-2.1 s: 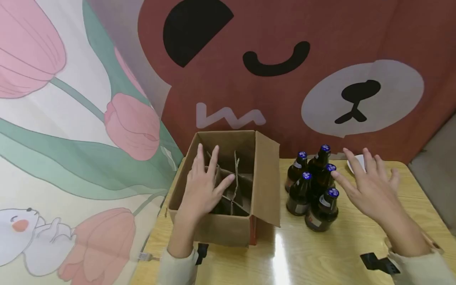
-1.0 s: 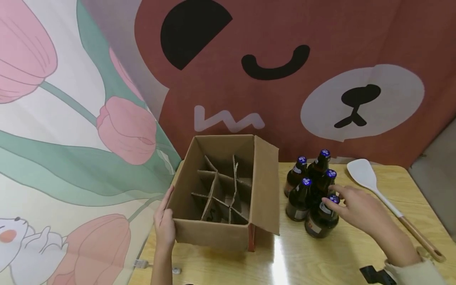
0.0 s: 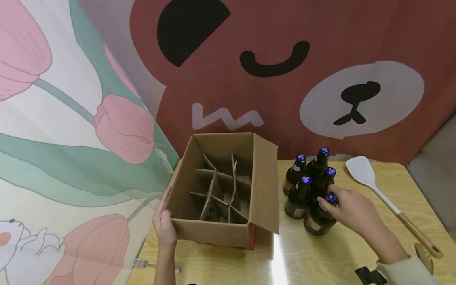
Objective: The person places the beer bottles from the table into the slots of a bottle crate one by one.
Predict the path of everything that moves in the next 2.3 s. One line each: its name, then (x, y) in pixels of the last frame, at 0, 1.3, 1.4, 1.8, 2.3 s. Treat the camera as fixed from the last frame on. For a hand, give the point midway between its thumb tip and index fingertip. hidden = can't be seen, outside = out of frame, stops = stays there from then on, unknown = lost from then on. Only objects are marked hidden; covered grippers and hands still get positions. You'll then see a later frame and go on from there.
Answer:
dark beer bottle with blue cap: (320, 216) (322, 216) (326, 212) (335, 200) (324, 173)
right hand: (325, 197) (332, 197) (336, 195) (347, 176) (334, 141)

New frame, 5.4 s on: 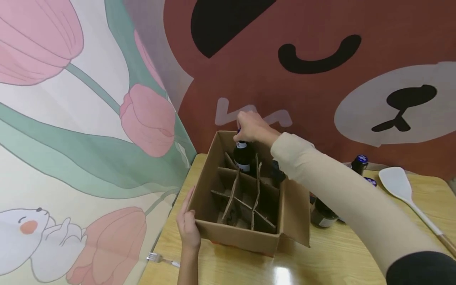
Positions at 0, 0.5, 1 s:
dark beer bottle with blue cap: (244, 154) (248, 165) (247, 165)
right hand: (241, 137) (242, 155) (235, 151)

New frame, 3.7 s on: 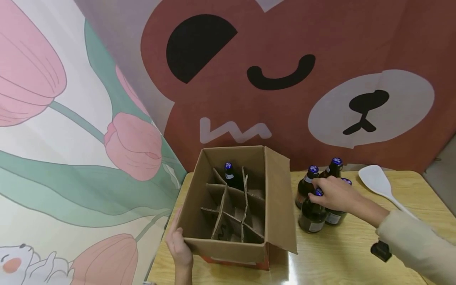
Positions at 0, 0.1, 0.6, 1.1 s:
dark beer bottle with blue cap: (312, 213) (312, 213) (314, 211) (316, 191)
right hand: (316, 196) (317, 195) (320, 187) (323, 164)

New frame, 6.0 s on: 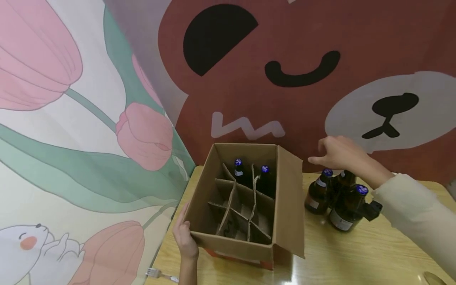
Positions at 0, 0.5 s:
right hand: (318, 160) (324, 178)

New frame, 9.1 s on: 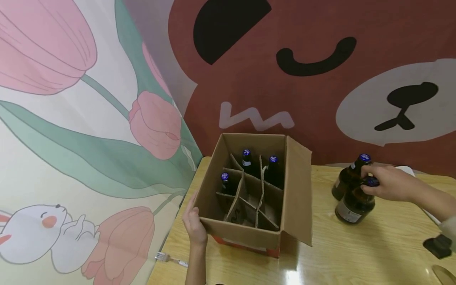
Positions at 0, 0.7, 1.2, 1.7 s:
dark beer bottle with blue cap: (356, 203) (355, 204) (364, 182) (364, 173)
right hand: (364, 185) (365, 185) (377, 158) (376, 135)

